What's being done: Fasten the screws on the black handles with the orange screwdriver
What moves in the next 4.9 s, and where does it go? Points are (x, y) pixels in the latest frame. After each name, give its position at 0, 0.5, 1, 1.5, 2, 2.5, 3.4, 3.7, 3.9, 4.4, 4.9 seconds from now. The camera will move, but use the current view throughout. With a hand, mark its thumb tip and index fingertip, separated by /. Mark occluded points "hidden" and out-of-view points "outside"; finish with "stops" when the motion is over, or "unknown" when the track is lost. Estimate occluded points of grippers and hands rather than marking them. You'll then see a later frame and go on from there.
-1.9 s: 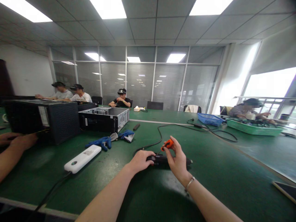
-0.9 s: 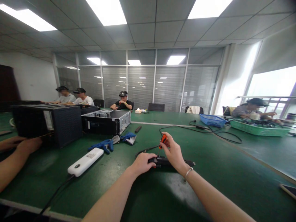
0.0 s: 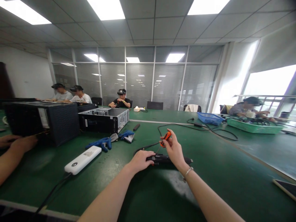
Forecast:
orange and black screwdriver: (166, 139) (161, 142) (159, 142) (159, 143) (160, 143) (161, 142) (160, 145) (160, 143) (160, 143) (160, 145) (157, 147)
left hand: (153, 164)/(157, 155) (154, 164)/(157, 155) (153, 164)/(156, 152) (153, 163)/(156, 153) (154, 164)/(156, 154) (153, 163)/(156, 155) (151, 162)/(152, 155) (149, 161)/(149, 156) (148, 162)/(150, 156) (152, 164)/(155, 157) (151, 162)/(153, 158)
right hand: (164, 140)/(168, 130) (161, 143)/(162, 132) (160, 146)/(159, 134) (159, 147)/(159, 134) (160, 147)/(161, 134) (161, 146)/(162, 133) (159, 148)/(159, 137) (160, 147)/(160, 134) (160, 147)/(161, 134) (159, 150)/(160, 140) (157, 152)/(157, 142)

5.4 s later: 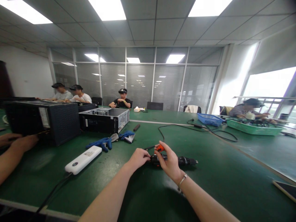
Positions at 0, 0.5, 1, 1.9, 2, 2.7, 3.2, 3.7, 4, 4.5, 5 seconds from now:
orange and black screwdriver: (159, 148) (159, 147) (155, 147) (154, 148) (153, 148) (153, 151) (153, 151) (153, 150) (154, 151) (140, 177) (149, 186)
right hand: (159, 153)/(159, 143) (158, 152)/(158, 141) (156, 152)/(155, 141) (156, 152)/(152, 141) (156, 153)/(152, 140) (153, 154)/(150, 144) (154, 155)/(150, 145) (155, 155)/(151, 144) (155, 156)/(152, 145) (146, 182)/(135, 173) (147, 181)/(141, 172)

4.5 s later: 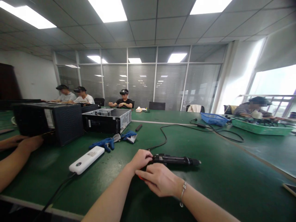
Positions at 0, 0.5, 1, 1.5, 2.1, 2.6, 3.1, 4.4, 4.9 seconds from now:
orange and black screwdriver: (142, 178) (152, 187) stops
black corded electric screwdriver body: (173, 160) (172, 160) (172, 160) (185, 154) (220, 154) (221, 153) (223, 154) (229, 160) (229, 160)
black handle cover shell: hidden hidden (165, 157) (181, 152) (217, 151) (217, 149) (218, 149) (177, 154) (162, 167)
left hand: (151, 159)/(154, 160) (151, 159)/(154, 159) (152, 159)/(154, 159) (152, 158)/(154, 155) (152, 159)/(154, 159) (152, 159)/(154, 160) (152, 159)/(153, 160) (153, 160)/(154, 156) (155, 173)/(156, 163)
right hand: (147, 183)/(137, 174) (149, 182)/(143, 173) (170, 165)/(166, 152) (190, 159)/(187, 152) (224, 159)/(229, 165) (225, 158)/(229, 165) (226, 156)/(229, 161) (187, 160)/(186, 156) (171, 172)/(167, 166)

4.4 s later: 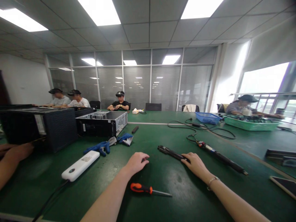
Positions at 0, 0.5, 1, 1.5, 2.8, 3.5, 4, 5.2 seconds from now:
black corded electric screwdriver body: (221, 157) (221, 157) (221, 157) (219, 157) (163, 160) (163, 162) (162, 160) (161, 161)
black handle cover shell: (173, 154) (157, 169) (157, 171) (157, 171) (157, 171) (158, 160) stops
left hand: (149, 162)/(150, 158) (150, 175)/(151, 165) (149, 175)/(150, 166) (146, 179)/(149, 165) (147, 177)/(150, 164) (150, 166)/(151, 154) (149, 162)/(151, 151) (150, 165)/(148, 154)
right hand: (182, 160)/(182, 156) (166, 173)/(162, 167) (198, 154)/(201, 147) (221, 161)/(224, 164) (171, 165)/(166, 157) (169, 169)/(165, 158) (167, 165)/(164, 156) (168, 165)/(165, 158)

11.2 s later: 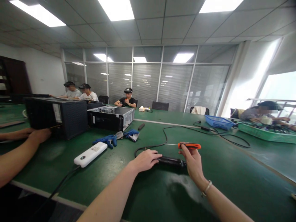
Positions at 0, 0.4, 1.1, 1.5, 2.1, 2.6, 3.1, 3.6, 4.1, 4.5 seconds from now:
orange and black screwdriver: (184, 146) (179, 152) (180, 153) (179, 153) (179, 152) (176, 154) (165, 158) (168, 155) stops
black handle cover shell: (170, 160) (167, 158) (166, 157) (165, 157) (165, 157) (164, 158) hidden hidden hidden hidden
right hand: (182, 146)/(181, 145) (175, 153)/(185, 140) (175, 156)/(183, 144) (175, 156)/(181, 144) (175, 155)/(183, 144) (173, 157)/(179, 145) (166, 161)/(163, 150) (169, 159)/(167, 148) (170, 160)/(170, 147) (170, 159)/(170, 147)

